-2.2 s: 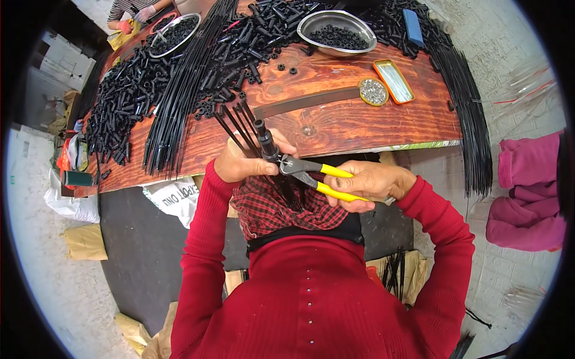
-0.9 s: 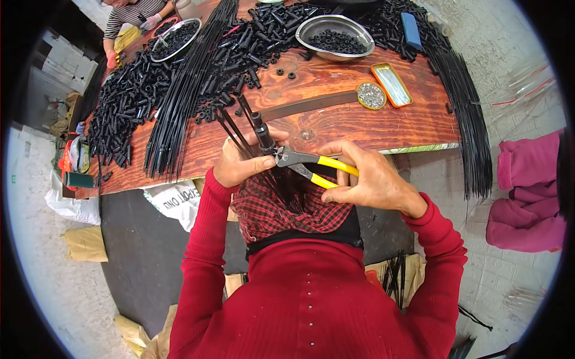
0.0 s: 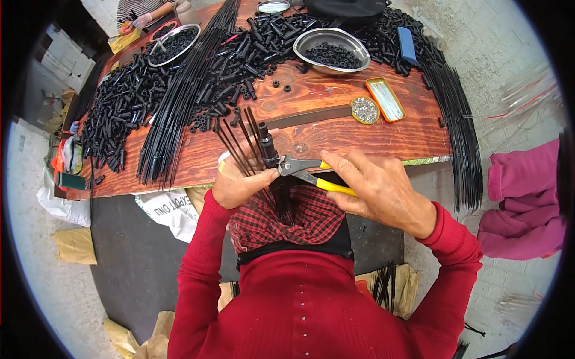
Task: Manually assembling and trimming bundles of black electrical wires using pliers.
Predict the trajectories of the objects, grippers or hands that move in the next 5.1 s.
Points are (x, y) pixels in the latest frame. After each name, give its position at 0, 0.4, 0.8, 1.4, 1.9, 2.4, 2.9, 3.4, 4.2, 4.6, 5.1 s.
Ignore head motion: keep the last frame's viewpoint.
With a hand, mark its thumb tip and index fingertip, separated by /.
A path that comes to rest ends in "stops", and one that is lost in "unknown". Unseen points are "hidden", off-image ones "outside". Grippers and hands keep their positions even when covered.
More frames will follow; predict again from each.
yellow-handled end-cutting pliers: (319, 174) (323, 188) (320, 182) (322, 192) (322, 186) (316, 193) (319, 188) (316, 185) (308, 184) (314, 181) (318, 181)
left hand: (276, 173)/(274, 131) (281, 183)/(284, 151) (283, 181)/(284, 160) (287, 187)/(290, 164) (285, 177)/(288, 156) (277, 181)/(282, 158) (280, 185)/(283, 163) (277, 185)/(281, 162) (267, 179)/(273, 154) (273, 181)/(276, 148) (275, 183)/(278, 154)
right hand: (338, 195)/(330, 153) (337, 190)/(323, 190) (338, 200)/(333, 185) (343, 184)/(329, 216) (335, 200)/(331, 186) (322, 205)/(323, 215) (333, 200)/(323, 199) (330, 196)/(321, 201) (320, 194)/(310, 195) (327, 191)/(317, 192) (332, 191)/(323, 193)

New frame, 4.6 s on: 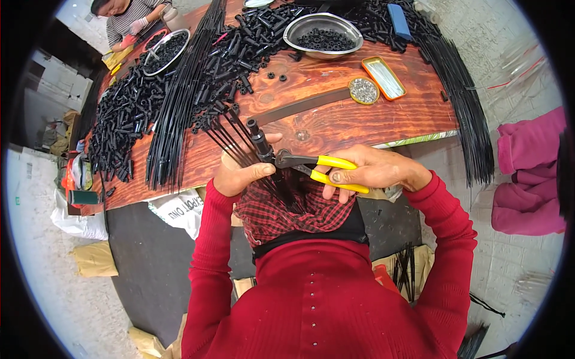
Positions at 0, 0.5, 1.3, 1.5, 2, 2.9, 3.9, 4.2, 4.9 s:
yellow-handled end-cutting pliers: (315, 168) (319, 167) (314, 204) (323, 203) (323, 182) (310, 201) (319, 182) (322, 176) (324, 172)
left hand: (275, 172)/(275, 138) (277, 174)/(278, 144) (272, 188)/(278, 162) (272, 184)/(278, 155) (278, 183)/(284, 155) (273, 186)/(278, 158) (274, 178)/(279, 148) (276, 173)/(280, 144) (279, 166)/(285, 147)
right hand: (329, 176)/(321, 179) (334, 176)/(326, 178) (330, 218)/(318, 238) (335, 214)/(327, 220) (339, 194)/(330, 196) (325, 207)/(315, 232) (330, 193)/(321, 195) (332, 190)/(324, 191) (336, 184)/(329, 185)

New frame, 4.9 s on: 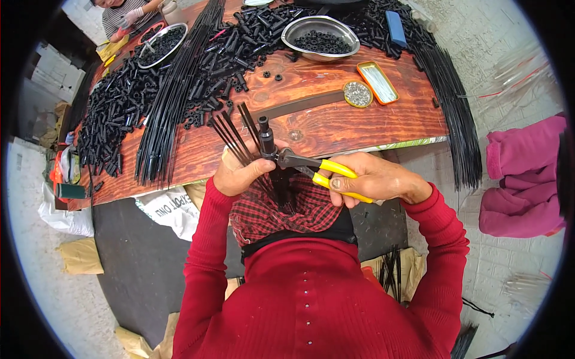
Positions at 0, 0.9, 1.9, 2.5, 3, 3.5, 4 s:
yellow-handled end-cutting pliers: (319, 171) (315, 161) (361, 96) (361, 92) (357, 96) (364, 90) (366, 92)
black rib bundle with plastic hub: (267, 160) (262, 147) (253, 144) (252, 144) (251, 144) (253, 142) (254, 149)
left hand: (275, 164)/(281, 145) (268, 147)/(272, 133) (254, 144)/(262, 127) (257, 146)/(264, 132) (255, 147)/(263, 129) (257, 144)/(264, 125) (262, 145)/(269, 131)
right hand: (331, 183)/(323, 185) (329, 174)/(322, 174) (360, 101)/(366, 98) (361, 98)/(367, 95) (358, 99)/(365, 99) (362, 97)/(368, 93) (365, 97)/(371, 95)

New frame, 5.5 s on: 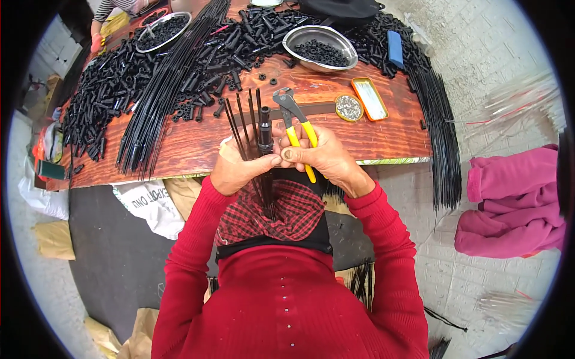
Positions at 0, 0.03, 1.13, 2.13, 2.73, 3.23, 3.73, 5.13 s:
yellow-handled end-cutting pliers: (297, 127) (298, 127) (293, 154) (297, 132) (299, 134) (297, 134) (295, 125) (302, 163)
left hand: (278, 159)/(277, 133) (278, 160)/(277, 133) (273, 152)/(270, 131) (273, 149)/(280, 126) (274, 151)/(278, 129) (273, 150)/(277, 129) (272, 148)/(275, 128) (256, 141)/(272, 131)
right hand: (284, 153)/(283, 142) (285, 153)/(283, 142) (283, 157)/(286, 148) (278, 140)/(275, 141) (279, 142)/(275, 134) (281, 139)/(278, 127) (275, 138)/(270, 133) (301, 169)/(296, 173)

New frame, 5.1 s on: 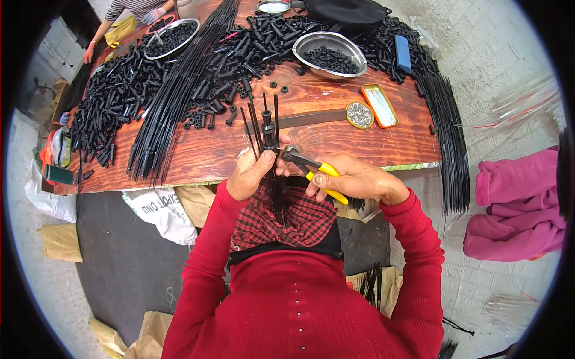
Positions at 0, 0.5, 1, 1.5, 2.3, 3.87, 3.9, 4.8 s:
left hand: (270, 151)/(286, 140) (270, 154)/(286, 146) (277, 154)/(285, 151) (280, 156)/(287, 147) (267, 159)/(281, 150) (274, 152)/(279, 146) (274, 152)/(278, 145) (255, 150)/(276, 144)
right hand: (316, 178)/(310, 181) (313, 176)/(304, 179) (317, 179)/(315, 172) (329, 179)/(327, 169) (311, 183)/(305, 182) (305, 186)/(310, 193) (303, 185)/(308, 189) (315, 181)/(295, 164)

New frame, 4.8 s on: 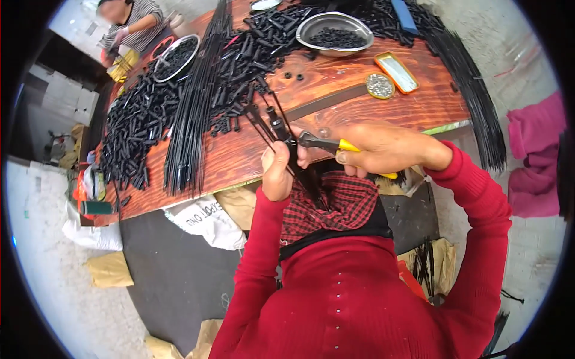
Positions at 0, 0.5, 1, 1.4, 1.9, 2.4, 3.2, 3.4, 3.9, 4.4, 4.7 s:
yellow-handled end-cutting pliers: (341, 147) (338, 144) (361, 141) (359, 146) (358, 155) (349, 157) (330, 160) (329, 162) (332, 136) (336, 136) (341, 128)
black rib bundle with plastic hub: (287, 147) (282, 152) (293, 146) (292, 147) (292, 151) (291, 152) (280, 149) (278, 151) (275, 139) (285, 135) (322, 142)
left hand: (275, 143)/(295, 133) (271, 148)/(294, 142) (287, 145)/(301, 145) (282, 141)/(302, 136) (281, 149)/(310, 141) (283, 149)/(308, 144) (263, 141)/(290, 130) (263, 142)/(289, 131) (261, 133)/(286, 124) (281, 142)/(299, 134) (321, 148)/(339, 140)
right hand: (340, 159)/(317, 148) (341, 162)/(338, 157) (349, 165)/(350, 158) (339, 165)/(323, 166) (340, 170)/(334, 176) (337, 171)/(323, 169) (316, 171)/(310, 167) (315, 170)/(307, 166) (315, 159)/(307, 160) (344, 135)/(345, 120) (347, 126)/(347, 107)

